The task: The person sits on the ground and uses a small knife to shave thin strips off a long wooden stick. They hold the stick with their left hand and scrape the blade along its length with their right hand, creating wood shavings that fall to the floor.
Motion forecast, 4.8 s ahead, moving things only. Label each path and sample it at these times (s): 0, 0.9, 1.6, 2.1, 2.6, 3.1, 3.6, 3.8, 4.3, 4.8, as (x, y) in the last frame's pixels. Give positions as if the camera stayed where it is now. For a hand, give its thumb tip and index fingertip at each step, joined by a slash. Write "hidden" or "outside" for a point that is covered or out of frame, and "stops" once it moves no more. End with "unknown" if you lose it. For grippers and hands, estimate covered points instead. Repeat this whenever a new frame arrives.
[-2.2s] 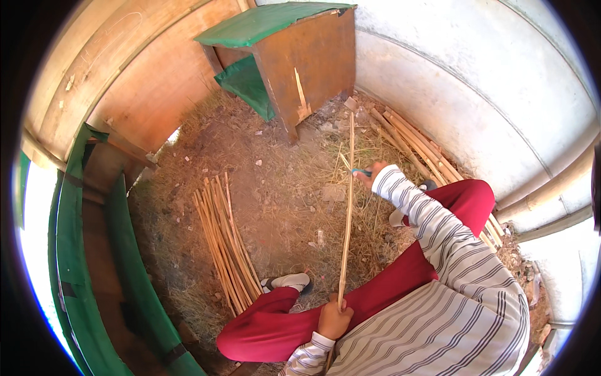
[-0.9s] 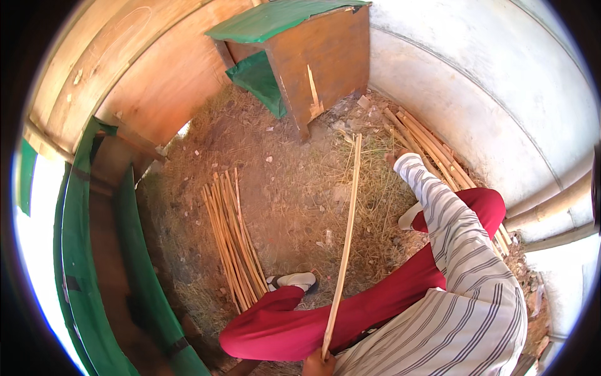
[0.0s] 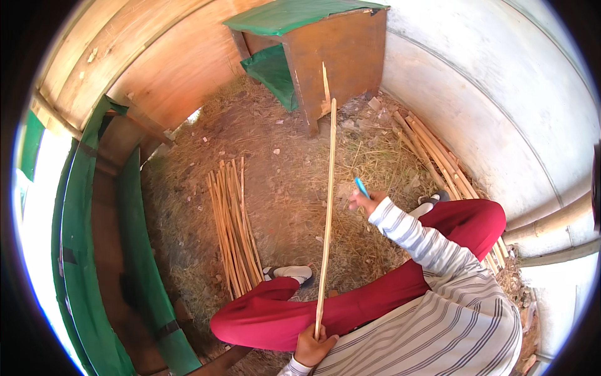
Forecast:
long bamboo strip: (328, 230) (355, 211) (338, 225) (340, 229) (339, 235) (344, 248) (344, 249) (342, 244) (333, 226) (332, 229)
blue utility knife: (362, 188) (372, 191) (347, 244) (349, 234) (354, 205) (365, 181) (392, 150) (372, 168) (347, 242) (343, 243)
left hand: (335, 336)/(322, 339) (356, 284)/(340, 288) (356, 283)/(340, 280) (352, 293)/(338, 284) (346, 307)/(333, 298) (341, 333)/(330, 326) (338, 337)/(328, 334) (341, 324)/(328, 326) (347, 281)/(336, 285) (342, 285)/(337, 284)
right hand: (354, 191)/(353, 198) (351, 203)/(360, 201) (350, 249)/(356, 247) (350, 240)/(356, 237) (355, 203)/(361, 205) (363, 183)/(374, 182) (387, 153)/(396, 160) (372, 170)/(379, 180) (347, 246)/(357, 246) (342, 247)/(350, 244)

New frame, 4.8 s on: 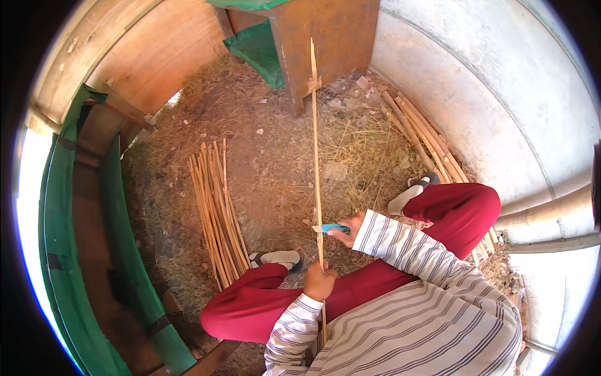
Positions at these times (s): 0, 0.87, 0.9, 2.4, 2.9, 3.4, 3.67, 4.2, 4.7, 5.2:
long bamboo strip: (319, 214) (355, 223) (366, 217) (331, 227) (331, 222) (348, 233) (353, 233) (323, 218) (326, 225) (329, 228)
blue utility knife: (332, 228) (370, 183) (370, 176) (342, 206) (345, 177) (376, 143) (367, 164) (340, 225) (336, 217) (341, 195)
left hand: (333, 272)/(327, 272) (346, 283)/(340, 282) (350, 283)/(343, 283) (339, 278)/(333, 279) (338, 283)/(330, 284) (334, 318)/(327, 317) (340, 317)/(330, 317) (339, 271)/(323, 269) (340, 276)/(329, 269) (340, 283)/(328, 275)
right hand: (331, 233)/(339, 229) (362, 183)/(371, 191) (369, 177)/(378, 186) (337, 211)/(349, 210) (341, 180)/(355, 180) (374, 138)/(389, 152) (393, 121)/(402, 130) (340, 231)/(349, 231) (334, 224)/(347, 222) (337, 199)/(348, 200)

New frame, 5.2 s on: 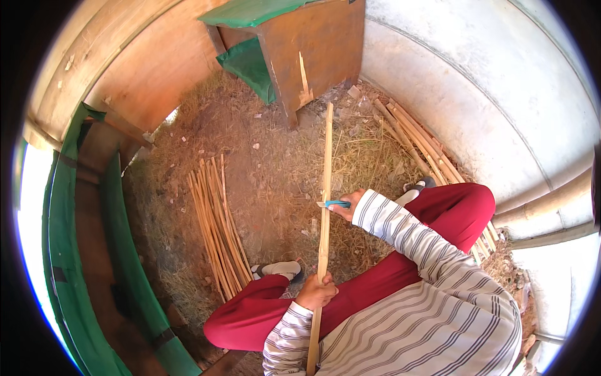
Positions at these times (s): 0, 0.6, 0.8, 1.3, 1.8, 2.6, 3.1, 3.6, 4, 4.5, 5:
long bamboo strip: (324, 237) (330, 232) (329, 231) (347, 231) (324, 230) (314, 229) (324, 233) (329, 232) (334, 233) (355, 227) (318, 223)
blue utility knife: (334, 204) (345, 170) (347, 161) (383, 122) (361, 149) (324, 236) (333, 202) (342, 173) (348, 154) (348, 166) (348, 181)
left hand: (338, 290)/(325, 282) (339, 294)/(325, 289) (338, 298)/(324, 294) (339, 322)/(328, 318) (335, 303)/(321, 300) (334, 284)/(322, 277) (339, 287)/(327, 279) (340, 296)/(327, 290) (341, 306)/(329, 301) (335, 333)/(325, 332) (336, 298)/(322, 295)
right hand: (331, 208)/(342, 209) (338, 175)/(349, 173) (340, 163)/(353, 162) (380, 124)/(394, 127) (360, 147)/(360, 162) (323, 238)/(334, 235) (330, 206)/(338, 203) (340, 176)/(350, 179) (344, 159)/(355, 158) (382, 126)/(394, 131) (347, 182)/(351, 188)

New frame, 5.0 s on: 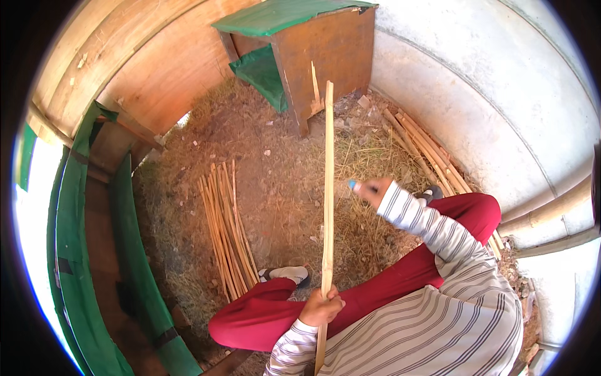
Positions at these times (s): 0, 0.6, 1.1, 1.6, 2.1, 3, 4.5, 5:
long bamboo strip: (329, 227) (323, 232) (326, 241) (332, 244) (340, 245) (349, 238) (323, 228) (322, 237)
blue utility knife: (359, 187) (334, 246) (334, 232) (341, 208) (351, 192) (367, 158) (365, 158) (359, 177)
left hand: (344, 301)/(329, 298) (341, 287)/(330, 280) (342, 289)/(332, 283) (347, 292)/(335, 286) (351, 297)/(339, 292) (351, 307)/(340, 302) (343, 293)/(329, 289) (341, 293)/(328, 289)
right hand: (358, 188)/(362, 194) (333, 252)/(342, 247) (332, 236)/(341, 229) (337, 212)/(350, 210) (348, 195)/(359, 193) (362, 160)/(373, 163) (369, 168)/(370, 147) (360, 189)/(364, 162)

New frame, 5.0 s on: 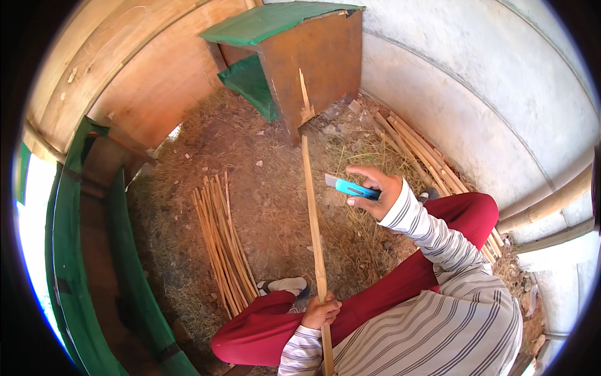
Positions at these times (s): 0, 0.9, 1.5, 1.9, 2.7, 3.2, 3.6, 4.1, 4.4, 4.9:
long bamboo strip: (317, 249) (322, 252) (320, 253) (319, 246) (318, 234) (319, 240) (320, 243) (335, 243) (331, 241) (325, 250)
blue utility knife: (351, 188) (356, 190) (362, 180) (401, 163) (331, 241) (331, 255) (330, 255) (341, 228) (339, 239) (333, 231)
left hand: (340, 304)/(328, 301) (341, 305)/(327, 301) (342, 304)/(328, 301) (342, 302)/(328, 299) (334, 286)/(326, 289) (335, 287)/(330, 288) (335, 289)/(331, 288) (344, 294)/(338, 296) (342, 294)/(337, 296) (338, 293)/(334, 294)
right hand: (354, 201)/(355, 173) (357, 197)/(353, 163) (360, 186)/(359, 172) (395, 157)/(399, 147) (334, 246)/(333, 236) (331, 260)/(333, 250) (331, 260)/(334, 248) (339, 233)/(343, 228) (338, 245)/(342, 239) (333, 236)/(337, 227)

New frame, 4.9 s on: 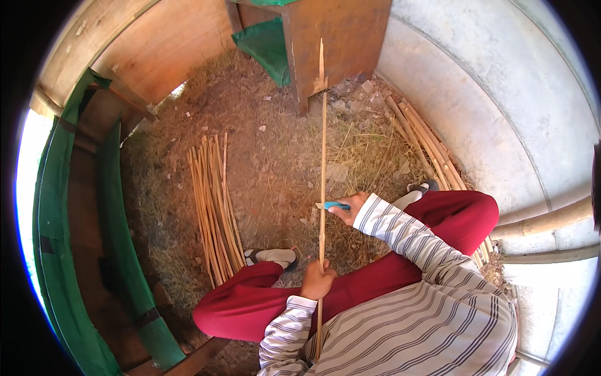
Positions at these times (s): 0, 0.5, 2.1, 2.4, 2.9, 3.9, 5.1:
long bamboo strip: (322, 224) (373, 206) (330, 243) (329, 243) (326, 239) stops
blue utility knife: (333, 206) (382, 160) (344, 213) (341, 228) (341, 189) (341, 232) (342, 197)
left hand: (330, 271)/(326, 271) (351, 276)/(343, 277) (336, 276)/(329, 277) stops
right hand: (333, 210)/(338, 202) (383, 162)/(391, 168) (339, 216)/(355, 222) (338, 233)/(348, 231) (340, 191)/(351, 193) (336, 235)/(350, 236) (338, 200)/(348, 199)

